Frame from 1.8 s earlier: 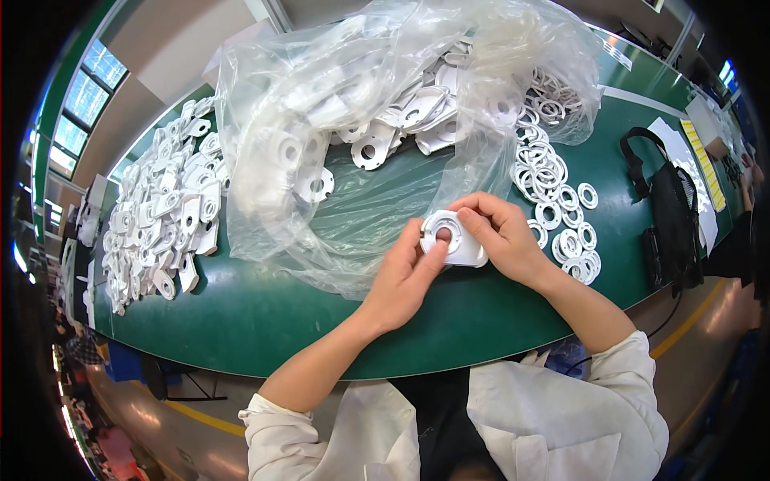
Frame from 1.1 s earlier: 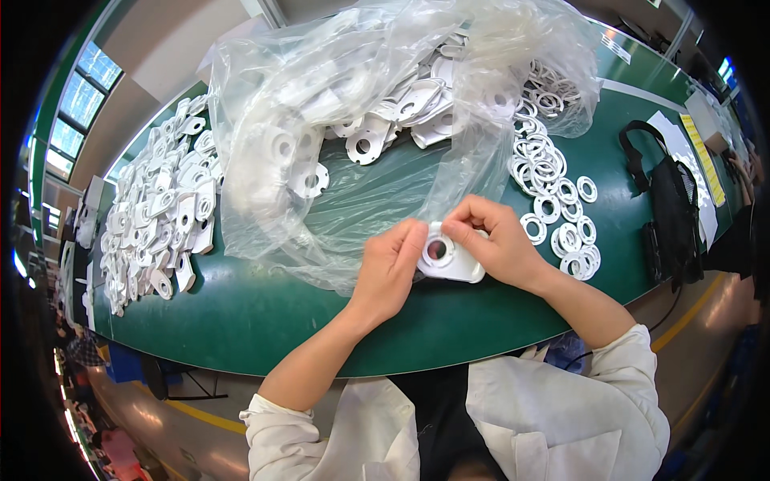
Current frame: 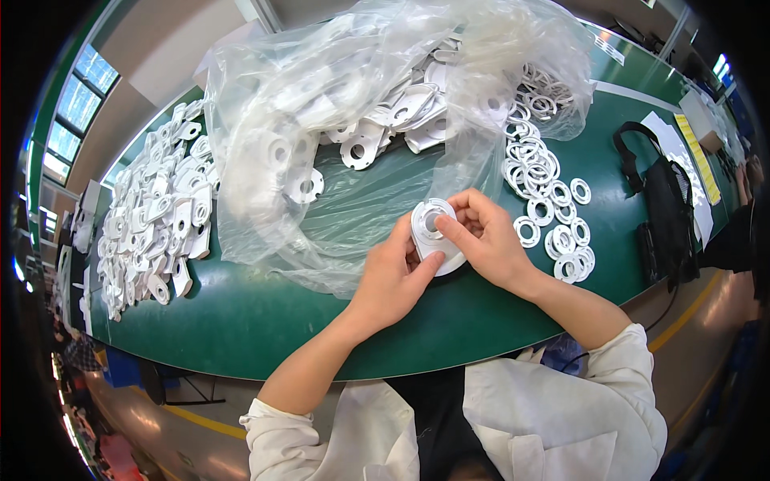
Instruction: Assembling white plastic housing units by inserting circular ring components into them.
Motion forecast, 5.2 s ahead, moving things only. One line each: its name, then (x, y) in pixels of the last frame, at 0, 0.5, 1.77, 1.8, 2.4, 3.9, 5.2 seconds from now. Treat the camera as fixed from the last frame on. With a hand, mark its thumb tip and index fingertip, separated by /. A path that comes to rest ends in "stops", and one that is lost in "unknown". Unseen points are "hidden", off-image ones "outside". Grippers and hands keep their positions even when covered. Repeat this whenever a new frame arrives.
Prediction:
white plastic housing: (438, 237) (438, 240) (441, 241) (443, 245) (413, 241) (437, 268) (438, 252)
thin white split ring: (433, 220) (432, 223) (445, 235) (449, 237) (421, 220) (479, 288) (441, 232)
flat white ring insert: (526, 231) (526, 231) (526, 231) (526, 231) (526, 231) (446, 251) (440, 233)
left hand: (439, 257)/(427, 209) (436, 259)/(431, 219) (440, 260)/(443, 240) (441, 260)/(443, 243) (378, 209)/(412, 211) (383, 215)/(460, 234) (437, 260)/(445, 221)
right hand: (435, 226)/(447, 216) (445, 231)/(439, 214) (451, 229)/(443, 229) (451, 230)/(443, 229) (449, 231)/(437, 215) (452, 267)/(444, 232) (453, 222)/(451, 213)

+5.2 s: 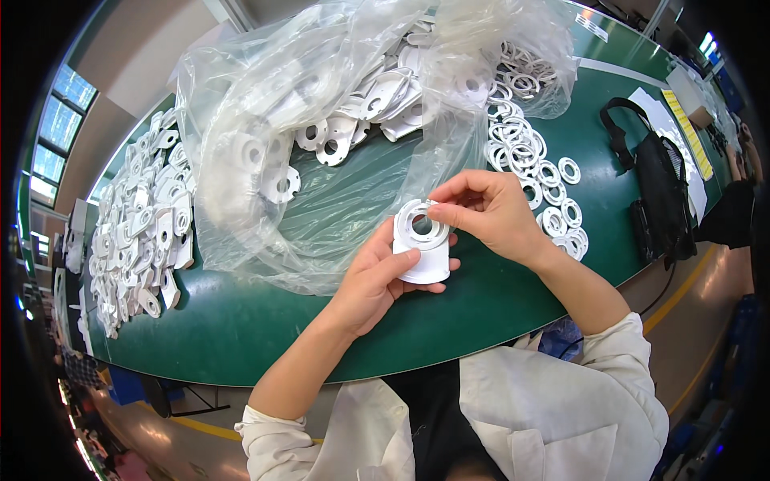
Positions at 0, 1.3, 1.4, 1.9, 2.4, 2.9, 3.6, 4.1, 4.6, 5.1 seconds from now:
thin white split ring: (421, 224) (420, 226) (419, 243) (404, 224) (422, 218) (424, 221) (424, 223) (420, 221) (415, 221) (422, 222)
flat white ring insert: (421, 225) (423, 231) (420, 245) (406, 226) (423, 219) (425, 222) (425, 224) (422, 222) (416, 222) (424, 223)
left hand: (420, 254)/(427, 211) (405, 232)/(411, 226) (405, 235)/(412, 237) (408, 226)/(396, 206) (430, 260)/(411, 226) (431, 257)/(417, 225) (427, 260)/(417, 215) (425, 258)/(418, 211) (417, 259)/(406, 206) (427, 260)/(418, 214)
right hand: (435, 212)/(433, 203) (433, 207)/(417, 204) (430, 221)/(418, 218) (422, 219)/(418, 213) (421, 229)/(434, 212) (426, 210)/(436, 209) (426, 216)/(439, 212) (433, 215)/(436, 212) (431, 234)/(427, 211) (436, 201)/(437, 212)

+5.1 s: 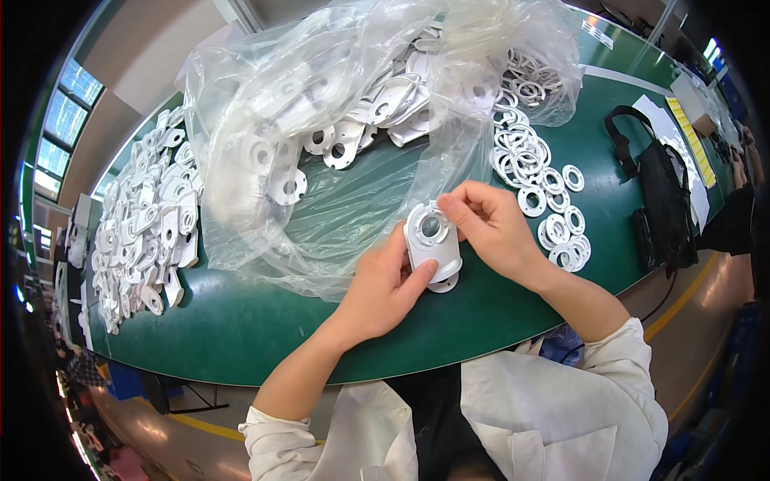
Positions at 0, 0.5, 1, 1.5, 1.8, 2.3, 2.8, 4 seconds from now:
white plastic housing: (432, 243) (430, 244) (425, 238) (431, 246) (431, 245) (435, 228) (406, 243) (343, 361)
thin white split ring: (428, 226) (427, 226) (423, 227) (428, 232) (434, 238) (438, 222) (426, 218) (471, 230)
flat white ring insert: (430, 227) (427, 227) (423, 228) (429, 234) (432, 240) (422, 231) (412, 223) (410, 251)
left hand: (432, 264)/(424, 218) (432, 265)/(424, 225) (428, 263)/(416, 222) (430, 270)/(421, 236) (428, 274)/(430, 223) (418, 253)/(421, 205) (405, 247)/(401, 203) (350, 166)/(339, 159)
right hand: (442, 206)/(443, 217) (438, 240)/(436, 216) (428, 243)/(429, 214) (441, 217)/(434, 213) (451, 224)/(441, 222) (448, 220)/(436, 206) (447, 201)/(439, 185) (415, 262)/(407, 242)

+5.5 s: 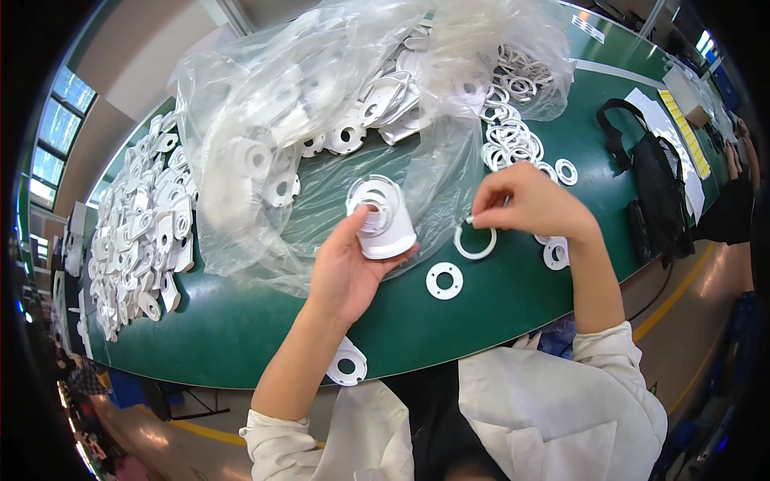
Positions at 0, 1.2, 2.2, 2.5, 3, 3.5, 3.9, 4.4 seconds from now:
white plastic housing: (383, 220) (420, 237) (427, 270) (425, 223) (430, 256) (422, 222) (429, 231) (431, 239)
thin white split ring: (475, 239) (419, 218) (429, 252) (408, 207) (414, 248) (408, 204) (426, 217) (430, 223)
flat white ring insert: (373, 213) (419, 218) (428, 253) (409, 209) (414, 252) (409, 206) (426, 218) (430, 224)
left hand: (361, 208)/(385, 197) (414, 246)/(424, 213) (410, 239)/(408, 250) (397, 223)/(402, 212) (400, 229)/(401, 241) (413, 222)/(403, 204) (435, 257)/(412, 231) (428, 261)/(416, 225)
right hand: (482, 224)/(484, 218) (437, 206)/(432, 197) (428, 230)/(429, 227) (439, 195)/(428, 198) (425, 233)/(422, 228) (431, 200)/(427, 196) (421, 217)/(440, 206) (429, 220)/(452, 219)

